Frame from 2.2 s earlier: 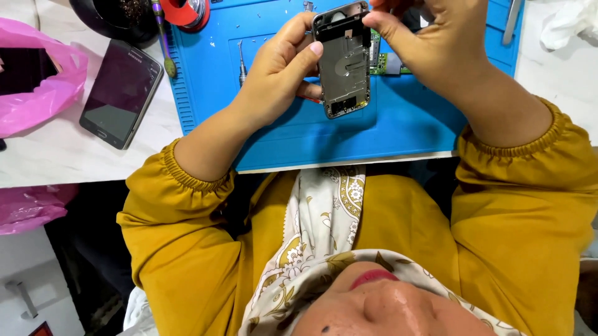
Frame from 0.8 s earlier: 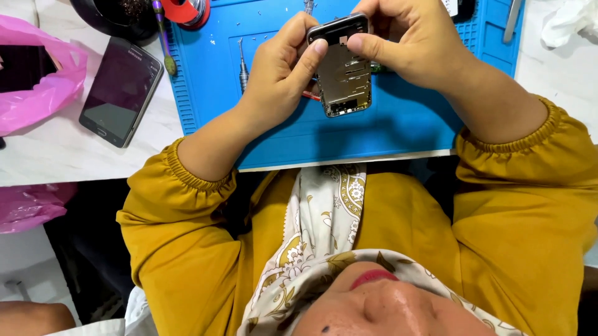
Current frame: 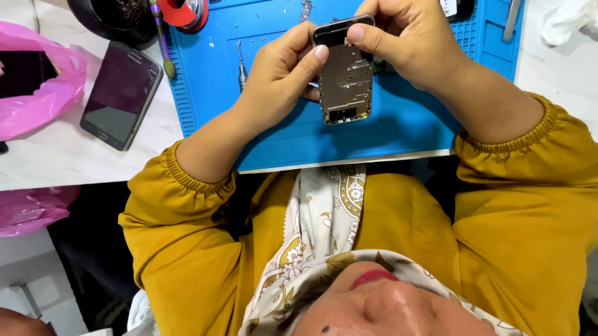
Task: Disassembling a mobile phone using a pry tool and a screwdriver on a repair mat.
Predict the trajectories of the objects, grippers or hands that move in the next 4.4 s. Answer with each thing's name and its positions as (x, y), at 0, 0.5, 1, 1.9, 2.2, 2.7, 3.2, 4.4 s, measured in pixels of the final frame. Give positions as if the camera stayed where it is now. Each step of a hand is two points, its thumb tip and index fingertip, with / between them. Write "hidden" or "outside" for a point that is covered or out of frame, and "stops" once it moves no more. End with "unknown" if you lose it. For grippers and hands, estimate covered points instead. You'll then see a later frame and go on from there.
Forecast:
opened phone chassis: (344, 71) (329, 55) (324, 52) (332, 58) (332, 60) (304, 47) (276, 45) (337, 93)
precision screwdriver: (242, 75) (242, 75) (242, 75) (242, 75) (242, 75) (242, 75) (242, 75) outside
left hand: (326, 51)/(338, 47) (307, 33)/(318, 18) (304, 27)/(310, 20) (321, 44)/(310, 47) (321, 41)/(314, 48) (265, 13)/(272, 17) outside/(243, 0) (332, 61)/(323, 75)
right hand: (350, 34)/(355, 36) (362, 10)/outside (355, 35)/(351, 12) (348, 32)/(355, 12) (347, 33)/(351, 8) (358, 21)/(352, 22) (298, 108)/(288, 106) outside

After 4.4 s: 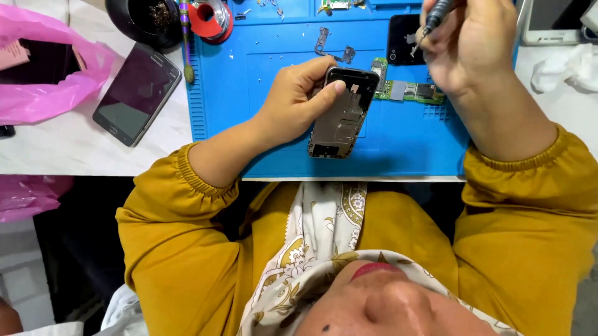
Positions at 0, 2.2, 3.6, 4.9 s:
opened phone chassis: (343, 112) (336, 111) (325, 101) (315, 86)
precision screwdriver: (436, 16) hidden (366, 120) (366, 101)
left hand: (341, 83)/(331, 95) (335, 80)/(339, 87) (323, 90)/(326, 78) (314, 79)/(313, 68)

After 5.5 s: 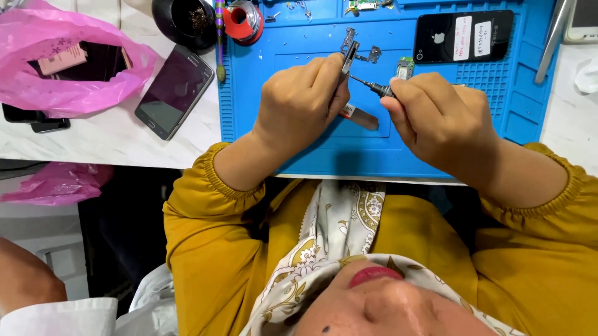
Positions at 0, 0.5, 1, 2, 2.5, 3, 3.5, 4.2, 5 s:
opened phone chassis: (342, 77) (343, 73) (344, 74) (343, 76) (335, 89) (309, 68) (306, 72) stops
precision screwdriver: (387, 91) (383, 93) (389, 96) (385, 90) (417, 62) (376, 71) (374, 81) (366, 77) (380, 76)
left hand: (338, 70)/(337, 69) (336, 66)/(334, 71) (338, 66)/(336, 70) (337, 68)/(336, 69) (339, 61)/(338, 61) (311, 29)/(317, 9) (311, 32)/(319, 14) stops
right hand: (382, 106)/(393, 90) (379, 103)/(391, 96) (373, 104)/(391, 84) (391, 92)/(396, 83) (397, 66)/(414, 40) (381, 71)/(374, 63) (384, 85)/(371, 61) (374, 77)/(361, 72) (386, 81)/(375, 73)

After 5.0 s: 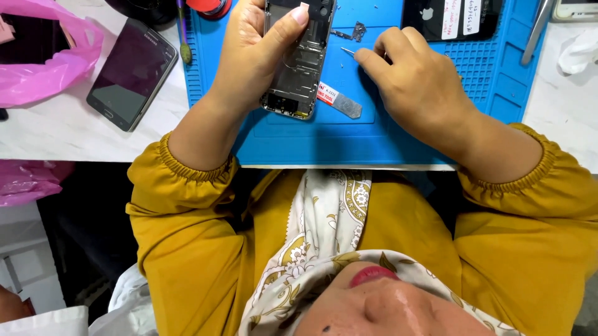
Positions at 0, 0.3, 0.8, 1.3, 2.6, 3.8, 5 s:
opened phone chassis: (297, 58) (296, 56) (295, 52) (319, 66) (324, 56) (320, 58) (305, 62)
precision screwdriver: (372, 59) (371, 63) (387, 36) (402, 32) (384, 64) (389, 63) (393, 38)
left hand: (302, 12)/outside (302, 8)/outside (301, 10)/outside (328, 38)/outside (342, 39)/(349, 40) (340, 40)/(348, 37) (317, 27)/(311, 9)
right hand: (379, 64)/(366, 55) (378, 65)/(360, 56) (388, 44)/(384, 28) (392, 33)/(395, 25) (367, 61)/(368, 46) (368, 61)/(369, 43) (393, 45)/(393, 16)

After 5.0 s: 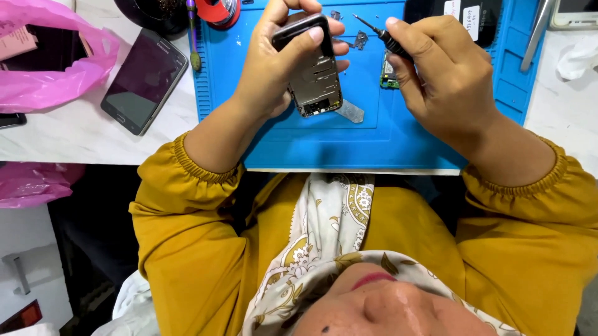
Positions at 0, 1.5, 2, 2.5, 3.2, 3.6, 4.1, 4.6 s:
opened phone chassis: (310, 67) (325, 64) (333, 64) (342, 67) stops
precision screwdriver: (394, 45) (401, 60) (411, 59) (407, 51) (411, 56) (413, 53) (404, 47) (411, 52)
left hand: (322, 34)/(316, 17) (343, 57)/(348, 23) (352, 68)/(356, 22) (358, 79)/(365, 13) (359, 83)/(365, 12) (364, 90)/(364, 8) (363, 93)/(364, 9) (365, 95)/(363, 7)
right hand: (395, 51)/(394, 24) (400, 52)/(377, 47) (407, 46)/(382, 50) (396, 68)/(416, 44) (395, 64)/(413, 40) (385, 67)/(420, 36) (401, 57)/(414, 40) (401, 55)/(418, 46)

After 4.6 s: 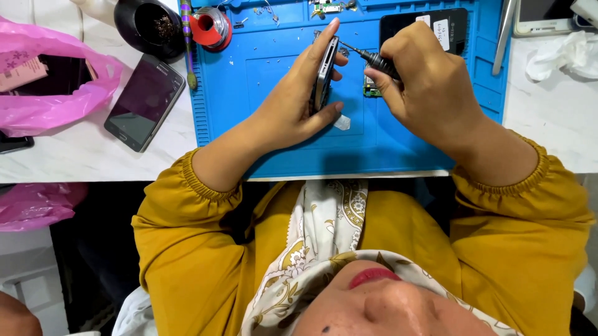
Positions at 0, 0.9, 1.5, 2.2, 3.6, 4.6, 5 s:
opened phone chassis: (323, 77) (324, 78) (322, 77) (308, 70) (276, 58) stops
precision screwdriver: (382, 63) (382, 63) (385, 67) (388, 59) (369, 82) (339, 114) (339, 114)
small black flex cable with brackets: (343, 51) (343, 51) (343, 51) (343, 51) (343, 51) (343, 51) (328, 38)
left hand: (345, 104)/(334, 27) (329, 100)/(337, 30) (318, 100)/(338, 29) (314, 78)/(319, 20) (249, 28)/(312, 40) (240, 26)/(314, 37) (245, 24)/(309, 33)
right hand: (373, 67)/(387, 58) (372, 68)/(382, 57) (362, 79)/(385, 54) (368, 65)/(379, 51) (361, 84)/(360, 74) (356, 58)/(354, 50) (352, 46)/(349, 50)

